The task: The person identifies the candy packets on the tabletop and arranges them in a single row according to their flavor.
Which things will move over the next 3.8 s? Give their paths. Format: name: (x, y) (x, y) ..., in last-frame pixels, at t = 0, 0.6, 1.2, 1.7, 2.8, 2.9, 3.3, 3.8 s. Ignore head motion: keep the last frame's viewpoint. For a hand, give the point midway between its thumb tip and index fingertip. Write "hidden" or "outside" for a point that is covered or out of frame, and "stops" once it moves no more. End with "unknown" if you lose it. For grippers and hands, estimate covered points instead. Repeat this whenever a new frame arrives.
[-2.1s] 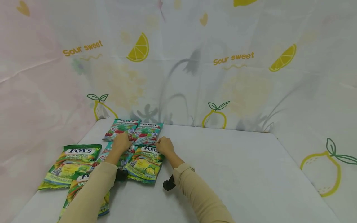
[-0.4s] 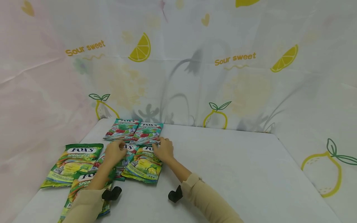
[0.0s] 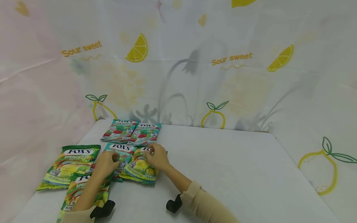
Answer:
left hand: (117, 160) (110, 172) (98, 170) (92, 169) unknown
right hand: (143, 150) (128, 164) (116, 177) (111, 181) (121, 180) (121, 179) (119, 180) (118, 181)

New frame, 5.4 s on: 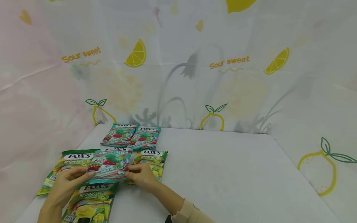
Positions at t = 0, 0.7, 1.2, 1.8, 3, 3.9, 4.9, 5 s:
teal Fox's mint candy packet: (110, 165) (122, 168) (135, 165) (145, 165) (159, 159) (166, 150) (169, 141) (169, 141)
left hand: (88, 171) (102, 177) (113, 174) (125, 173) (141, 166) (149, 155) (154, 143) (154, 143)
right hand: (122, 172) (133, 174) (143, 173) (154, 173) (167, 168) (173, 158) (177, 148) (176, 148)

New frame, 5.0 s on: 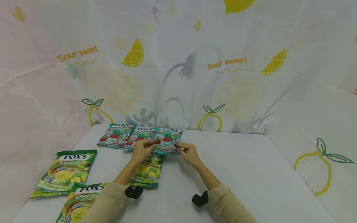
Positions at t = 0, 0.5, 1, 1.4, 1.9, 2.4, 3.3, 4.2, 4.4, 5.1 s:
teal Fox's mint candy packet: (167, 141) (168, 141) (168, 140) (167, 140) (167, 141) (164, 139) (160, 138) stops
teal Fox's mint candy packet: (141, 136) (141, 136) (141, 136) (141, 136) (141, 136) (137, 136) (133, 136) stops
left hand: (152, 144) (153, 143) (153, 142) (152, 143) (150, 144) (146, 143) (141, 143) stops
right hand: (174, 148) (173, 147) (173, 145) (174, 146) (174, 148) (169, 146) (166, 144) stops

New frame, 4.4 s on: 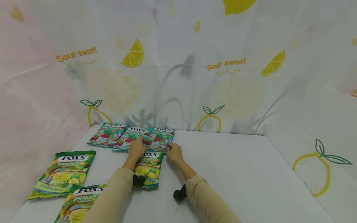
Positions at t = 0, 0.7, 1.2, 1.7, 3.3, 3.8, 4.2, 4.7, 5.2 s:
green Fox's Spring Tea candy packet: (147, 170) (147, 170) (147, 170) (147, 170) (145, 169) (148, 174) (152, 179) (157, 180) (169, 176)
left hand: (141, 144) (142, 146) (143, 146) (142, 150) (127, 182) (130, 187) (133, 194) (139, 194) (153, 188)
right hand: (164, 147) (165, 145) (167, 147) (167, 150) (156, 179) (159, 182) (163, 187) (168, 189) (180, 186)

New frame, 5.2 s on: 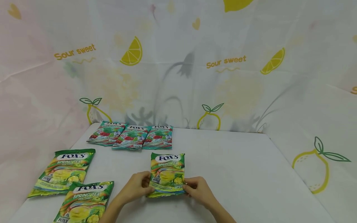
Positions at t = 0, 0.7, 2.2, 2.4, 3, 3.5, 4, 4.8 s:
green Fox's Spring Tea candy packet: (167, 175) (179, 170) (194, 147) (195, 145) (193, 139) stops
left hand: (152, 187) (162, 181) (180, 156) (180, 154) (179, 146) (179, 146) (177, 148) (177, 151)
right hand: (178, 185) (190, 181) (205, 158) (205, 155) (202, 148) (201, 147) (201, 147) (202, 152)

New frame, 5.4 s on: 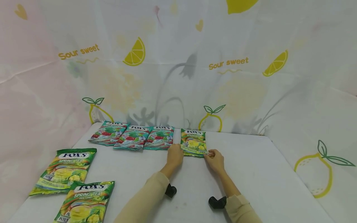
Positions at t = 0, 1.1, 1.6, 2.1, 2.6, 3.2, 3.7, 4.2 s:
left hand: (179, 151) (180, 156) (178, 162) (174, 169) (167, 178) (159, 186) (149, 186) (133, 184)
right hand: (204, 154) (206, 159) (200, 164) (194, 171) (187, 178) (177, 185) (164, 186) (151, 187)

